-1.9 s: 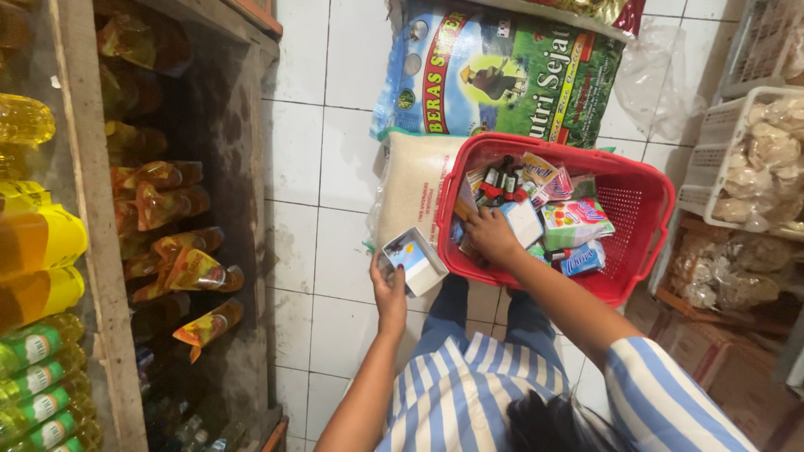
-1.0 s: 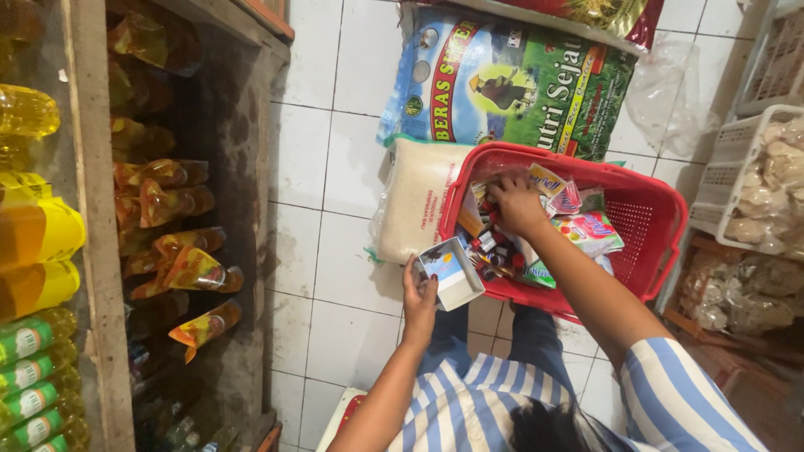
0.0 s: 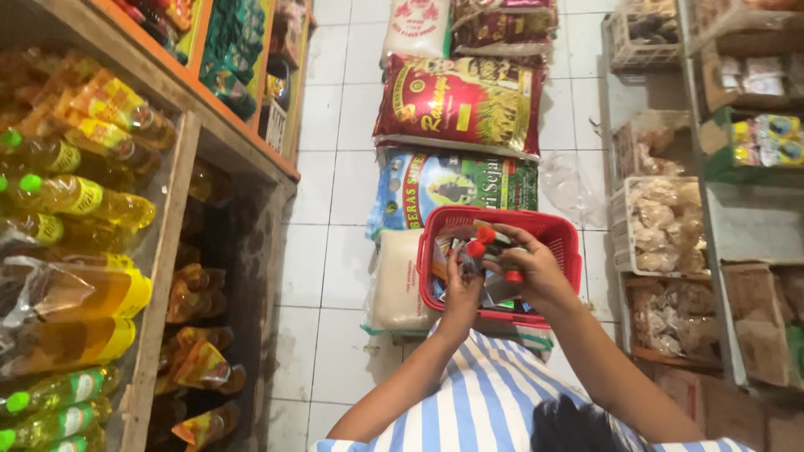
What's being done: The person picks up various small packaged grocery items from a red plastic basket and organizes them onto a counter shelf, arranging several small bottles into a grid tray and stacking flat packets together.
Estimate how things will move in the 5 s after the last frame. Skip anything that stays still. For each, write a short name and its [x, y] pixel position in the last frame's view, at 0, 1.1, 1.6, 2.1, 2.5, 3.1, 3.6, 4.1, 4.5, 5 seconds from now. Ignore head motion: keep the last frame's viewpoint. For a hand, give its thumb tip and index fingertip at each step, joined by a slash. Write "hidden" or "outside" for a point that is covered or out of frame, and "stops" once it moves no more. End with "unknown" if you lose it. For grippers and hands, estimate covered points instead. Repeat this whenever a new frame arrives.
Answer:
light blue cardboard tray box: [492, 279] [497, 271] [500, 284] [498, 276] [499, 284] [488, 269] [459, 265] [448, 261] [425, 253] [408, 282]
bunch of small red-capped bottles: [492, 254] [511, 249] [492, 255] [495, 253] [487, 255] [483, 253] [454, 243] [432, 233] [417, 235] [402, 270]
left hand: [481, 273]/[461, 245] [475, 265]/[466, 241] [480, 268]/[474, 243] [480, 265]/[474, 241] [480, 267]/[478, 243] [465, 261]/[461, 237] [434, 253]/[431, 234] [421, 250]/[419, 235] [399, 249]/[394, 233] [385, 280]/[382, 268]
right hand: [502, 254]/[495, 226] [523, 241]/[511, 210] [486, 260]/[491, 246] [513, 255]/[517, 247] [496, 261]/[489, 238] [533, 249]/[522, 216] [467, 235]/[466, 231] [447, 228]/[439, 216] [437, 210]/[431, 201] [471, 247]/[471, 239]

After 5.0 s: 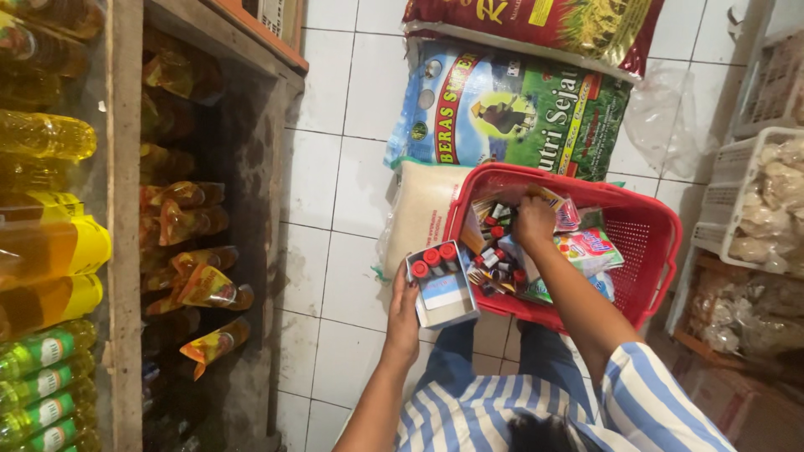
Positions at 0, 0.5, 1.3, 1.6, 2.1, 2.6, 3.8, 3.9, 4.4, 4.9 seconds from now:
light blue cardboard tray box: [442, 285] [454, 297] [473, 301] [525, 316] [633, 374] [711, 437] [728, 442] [731, 444] [664, 394] [491, 365]
bunch of small red-capped bottles: [435, 261] [449, 274] [469, 275] [528, 285] [650, 345] [738, 412] [758, 404] [762, 402] [675, 346] [490, 334]
pair of small red-capped bottles: [500, 218] [492, 233] [545, 297] [617, 345] [786, 427] outside outside outside [722, 418] [489, 349]
left hand: [414, 284]/[410, 258] [425, 294]/[423, 267] [444, 292]/[443, 262] [494, 301]/[499, 263] [600, 348]/[608, 291] [697, 410]/[711, 359] [707, 413]/[712, 364] [708, 414]/[717, 363] [642, 372]/[641, 322] [469, 360]/[461, 329]
right hand: [520, 216]/[522, 205] [494, 242]/[490, 205] [553, 301]/[539, 281] [636, 365]/[618, 322] outside outside outside outside outside/[764, 434] [520, 281]/[521, 259]

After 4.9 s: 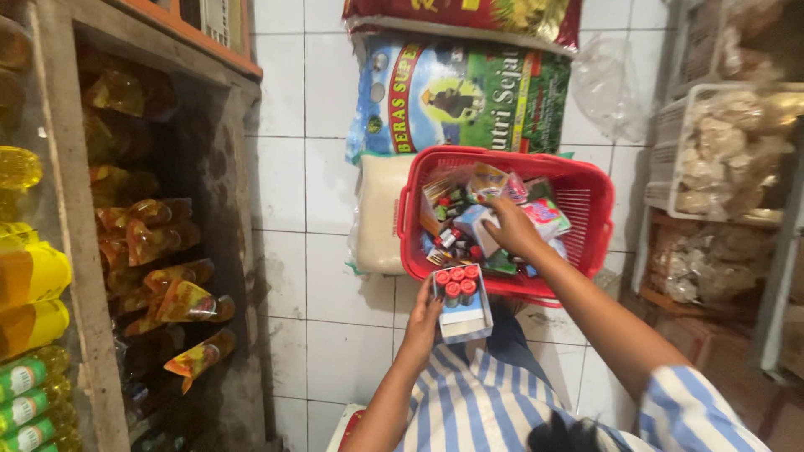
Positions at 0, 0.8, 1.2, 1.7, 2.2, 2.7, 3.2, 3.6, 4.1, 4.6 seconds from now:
light blue cardboard tray box: [461, 303] [436, 291] [439, 293] [458, 283] [607, 301] [636, 318] [615, 305] [597, 310] [584, 318] [599, 307]
bunch of small red-capped bottles: [457, 275] [428, 267] [433, 268] [451, 256] [599, 244] [632, 265] [611, 257] [598, 265] [563, 258] [600, 262]
pair of small red-capped bottles: [460, 290] [433, 279] [436, 281] [455, 271] [518, 277] [633, 286] [618, 278] [603, 287] stops
handful of small red-capped bottles: [455, 201] [450, 222] [448, 219] [510, 219] [681, 325] [796, 417] [735, 396] [771, 410] [592, 369] [653, 404]
left hand: [439, 300]/[431, 275] [414, 289]/[410, 271] [416, 290]/[412, 271] [434, 280]/[429, 257] [570, 276]/[564, 239] [593, 310]/[572, 253] [568, 307]/[555, 253] [551, 306]/[542, 249] [545, 296]/[543, 242] [552, 296]/[552, 238]
right hand: [484, 224]/[482, 203] [455, 236]/[455, 212] [441, 228]/[453, 218] [515, 217]/[507, 214] [645, 341]/[650, 303] [741, 406]/[730, 354] [768, 343]/[727, 320] [692, 331]/[677, 320] [572, 350]/[587, 329] [664, 378]/[666, 353]

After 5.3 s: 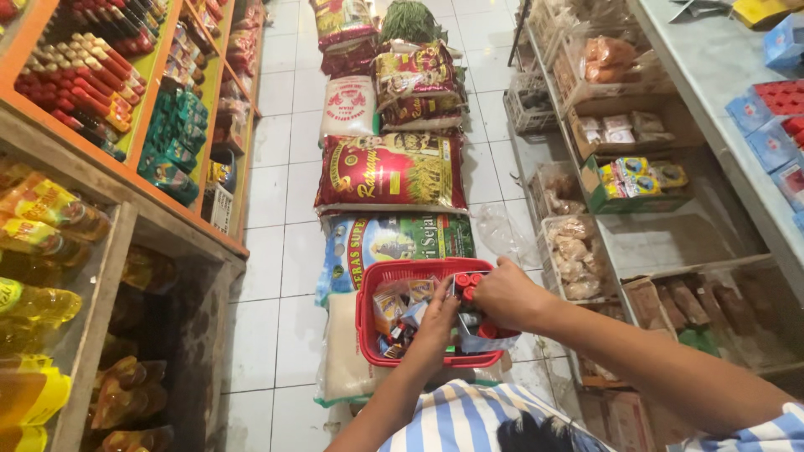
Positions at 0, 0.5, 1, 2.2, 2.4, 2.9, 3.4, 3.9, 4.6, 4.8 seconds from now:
light blue cardboard tray box: [484, 316] [483, 321] [481, 319] [475, 303] [473, 304] [390, 295] [371, 349] [383, 343] [414, 327] [432, 320]
bunch of small red-capped bottles: [470, 280] [466, 279] [461, 279] [469, 271] [463, 272] [378, 272] [359, 332] [374, 325] [405, 302] [422, 293]
pair of small red-capped bottles: hidden hidden hidden [469, 286] [463, 286] [388, 283] [370, 339] [383, 333] [414, 314] [430, 304]
handful of small red-capped bottles: [480, 309] [479, 309] [467, 310] [490, 287] [475, 288] [391, 297] [372, 353] [384, 347] [415, 328] [428, 321]
small dark bottle with green label: hidden hidden hidden hidden hidden hidden hidden hidden [476, 314] [448, 314]
left hand: [454, 299]/[453, 278] [453, 298]/[454, 276] [450, 295]/[452, 278] [445, 293]/[441, 272] [443, 295]/[438, 273] [363, 295]/[357, 278] [348, 353]/[342, 341] [362, 344]/[360, 333] [388, 325]/[386, 308] [405, 315]/[402, 295]
right hand: [490, 311]/[495, 308] [485, 315]/[481, 296] [468, 312]/[464, 297] [496, 283]/[494, 269] [485, 297]/[478, 269] [444, 271]/[438, 263] [444, 312]/[447, 311] [465, 337]/[465, 324] [471, 331]/[463, 318] [453, 332]/[444, 312]

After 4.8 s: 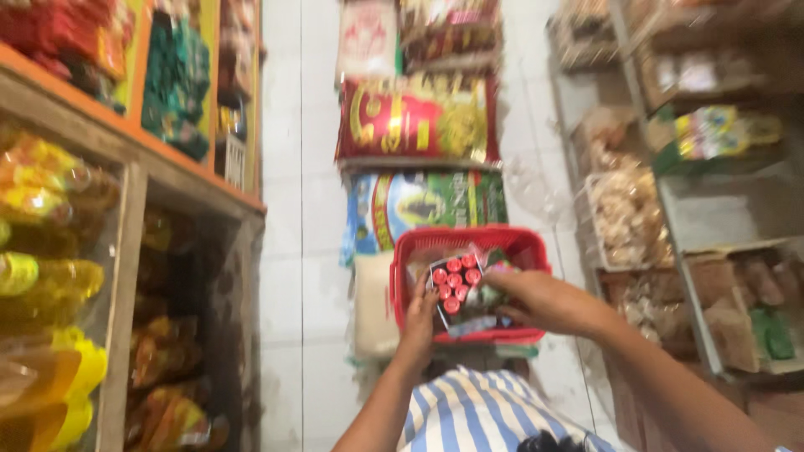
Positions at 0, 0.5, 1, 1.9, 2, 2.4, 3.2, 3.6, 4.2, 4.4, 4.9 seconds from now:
light blue cardboard tray box: [464, 295] [469, 299] [463, 295] [471, 311] [482, 311] [528, 325] outside outside outside outside outside
bunch of small red-capped bottles: [454, 266] [464, 264] [462, 260] hidden hidden hidden outside outside outside outside outside
pair of small red-capped bottles: [462, 279] [464, 281] [460, 277] hidden hidden hidden outside outside outside outside outside
handful of small red-capped bottles: [460, 296] [458, 303] [459, 297] hidden hidden hidden outside outside outside outside outside
small dark bottle with green label: [490, 295] [481, 303] [482, 315] hidden hidden hidden hidden hidden hidden hidden hidden
left hand: [435, 290]/[431, 267] [443, 288]/[441, 262] [437, 284]/[436, 260] [454, 296]/[456, 268] [464, 302]/[465, 275] [511, 306]/[514, 282] outside outside outside outside outside
right hand: [496, 315]/[485, 292] [485, 317]/[475, 289] [481, 331]/[468, 319] [467, 328]/[480, 280] [469, 337]/[481, 287] [519, 348]/[546, 292] outside outside outside outside outside

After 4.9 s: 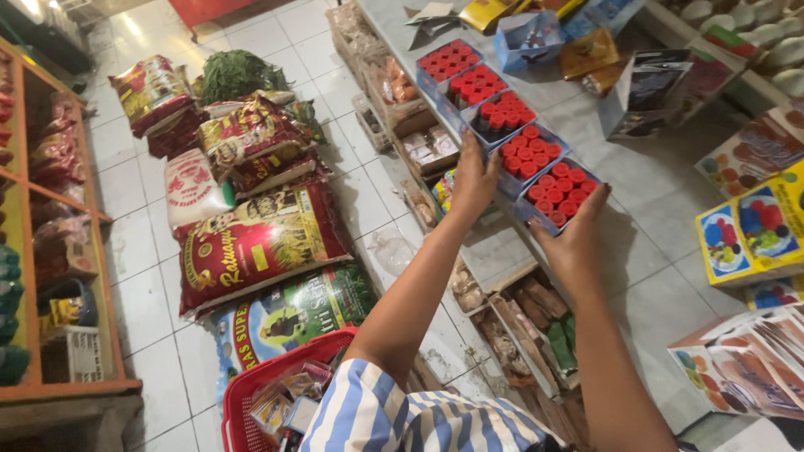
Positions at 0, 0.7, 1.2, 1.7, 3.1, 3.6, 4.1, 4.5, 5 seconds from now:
light blue cardboard tray box: [559, 197] [541, 200] [541, 200] [541, 200] [541, 200] hidden hidden hidden hidden
light blue cardboard tray box: hidden [297, 419] [297, 419] [297, 416] [306, 449] outside outside outside outside
bunch of small red-capped bottles: [560, 172] [543, 190] hidden hidden hidden hidden hidden hidden hidden
pair of small red-capped bottles: [562, 186] [551, 199] hidden hidden hidden hidden hidden hidden hidden
left hand: [497, 152]/[467, 128] [372, 355]/[361, 332] [322, 438]/[310, 422] outside outside/[309, 439] outside outside outside outside
right hand: [533, 225]/[610, 188] [372, 369]/[372, 318] [345, 433]/[340, 392] [301, 428]/[300, 394] outside/[310, 417] [378, 442]/[375, 408] [361, 448]/[363, 417] [329, 450]/[331, 419] [320, 421]/[328, 393]

